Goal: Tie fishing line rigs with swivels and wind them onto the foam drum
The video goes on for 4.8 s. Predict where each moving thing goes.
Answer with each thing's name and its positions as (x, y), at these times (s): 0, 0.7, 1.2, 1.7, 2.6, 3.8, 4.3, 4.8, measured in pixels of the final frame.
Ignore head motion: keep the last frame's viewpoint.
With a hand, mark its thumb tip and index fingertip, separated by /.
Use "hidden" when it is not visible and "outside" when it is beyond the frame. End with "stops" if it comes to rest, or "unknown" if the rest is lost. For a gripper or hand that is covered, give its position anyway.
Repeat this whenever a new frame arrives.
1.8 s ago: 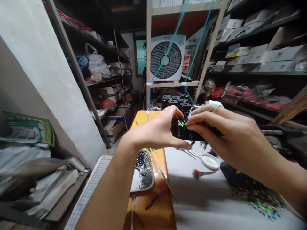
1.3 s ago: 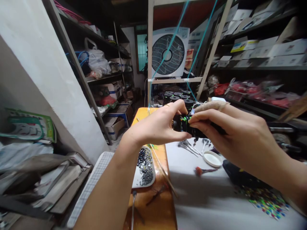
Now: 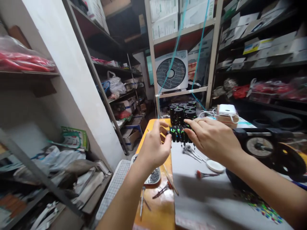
black ribbed foam drum: (185, 135) (184, 134) (183, 134) (183, 134) (183, 134) (196, 133) (198, 133) (195, 133)
left hand: (171, 135)/(168, 129) (171, 140)/(175, 140) (168, 147)/(173, 152) (167, 135)/(173, 134) (161, 132)/(173, 124) (179, 143)/(182, 128) (180, 144)/(183, 127) (184, 145)/(180, 126)
right hand: (186, 130)/(187, 121) (187, 131)/(188, 124) (187, 131)/(188, 123) (185, 131)/(187, 123) (185, 129)/(188, 127) (293, 224)/outside (286, 229)/(274, 222) (215, 146)/(214, 142)

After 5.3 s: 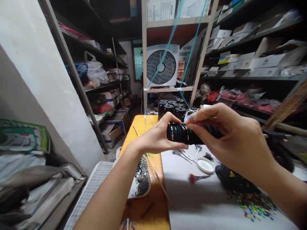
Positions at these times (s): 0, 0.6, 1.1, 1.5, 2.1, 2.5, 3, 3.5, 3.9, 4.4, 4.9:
black ribbed foam drum: (192, 135) (190, 137) (179, 135) (201, 135) (205, 134) (202, 134) (198, 135) (198, 135) (196, 135) (195, 134) (204, 134)
left hand: (187, 149)/(179, 127) (183, 150)/(178, 126) (182, 149)/(180, 126) (182, 150)/(186, 123) (188, 147)/(197, 122) (196, 147)/(197, 124) (197, 146)/(198, 125) (197, 146)/(197, 124) stops
right hand: (191, 125)/(196, 123) (191, 132)/(191, 133) (192, 138)/(186, 145) (230, 182)/(219, 181) (231, 194)/(227, 198) (219, 142)/(217, 140) (207, 130)/(204, 131) (206, 134)/(203, 134) (208, 136)/(202, 137) (206, 143)/(198, 139) (236, 194)/(234, 199)

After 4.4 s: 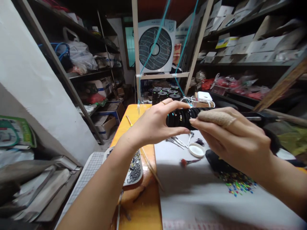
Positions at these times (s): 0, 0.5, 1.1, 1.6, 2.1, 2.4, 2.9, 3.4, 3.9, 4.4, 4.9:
black ribbed foam drum: (188, 119) (197, 118) (193, 119) (191, 118) (184, 121) (182, 121) (182, 121) (179, 121) (175, 120) (192, 119) (191, 119)
left hand: (188, 131)/(190, 109) (187, 133)/(189, 109) (174, 137)/(184, 107) (176, 133)/(179, 109) (177, 133)/(180, 111) (178, 133)/(181, 110) (177, 135)/(179, 108) (178, 134)/(180, 110) (177, 133)/(179, 111) (166, 139)/(171, 106) (163, 134)/(164, 112)
right hand: (199, 128)/(191, 123) (224, 174)/(221, 178) (215, 178)/(209, 180) (212, 142)/(209, 141) (185, 111)/(183, 112) (184, 112)/(182, 113) (184, 114)/(181, 116) (186, 118)/(181, 120) (190, 130)/(178, 123) (220, 174)/(213, 176) (213, 170)/(210, 170)

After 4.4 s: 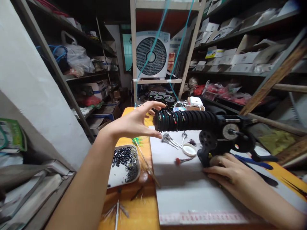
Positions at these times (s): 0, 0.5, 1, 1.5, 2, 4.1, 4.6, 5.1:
black ribbed foam drum: (185, 121) (184, 121) (174, 123) (170, 123) (168, 124) (191, 122) stops
left hand: (162, 138)/(167, 109) (160, 134)/(161, 114) (163, 133)/(160, 116) (162, 132)/(159, 116) (161, 134)/(159, 115) (174, 107)/(177, 114) (98, 174)/(104, 170) outside
right hand: (210, 171)/(204, 173) (204, 167)/(201, 167) (170, 114)/(170, 117) (161, 111)/(161, 114) (161, 114)/(161, 118) unknown

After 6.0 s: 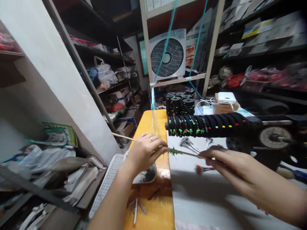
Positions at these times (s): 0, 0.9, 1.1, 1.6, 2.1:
wooden stick with green line loops: (169, 149) (179, 168) (179, 168) (179, 168) (179, 172)
left hand: (169, 148)/(167, 149) (181, 165)/(177, 162) (181, 165)/(177, 161) (182, 165)/(176, 162) (194, 174)/(184, 154)
right hand: (207, 162)/(197, 161) (207, 179)/(197, 169) (205, 178)/(195, 167) (205, 182)/(188, 163) (202, 179)/(201, 184)

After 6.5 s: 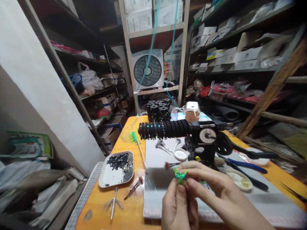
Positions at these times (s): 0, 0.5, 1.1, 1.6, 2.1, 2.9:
bunch of green looped line rigs: (180, 174) (184, 164) (168, 162) (162, 164) (161, 164) (173, 171)
single green looped line rig: hidden hidden (200, 150) (192, 138) (189, 138) (187, 140)
left hand: (178, 179)/(192, 180) (186, 165)/(195, 168) (172, 165)/(185, 173) (166, 167)/(178, 175) (164, 167)/(177, 176) (178, 174)/(179, 172)
right hand: (185, 182)/(179, 183) (194, 168)/(191, 168) (196, 155)/(196, 151) (194, 143)/(204, 141) (191, 145)/(199, 144) (180, 169)/(176, 170)

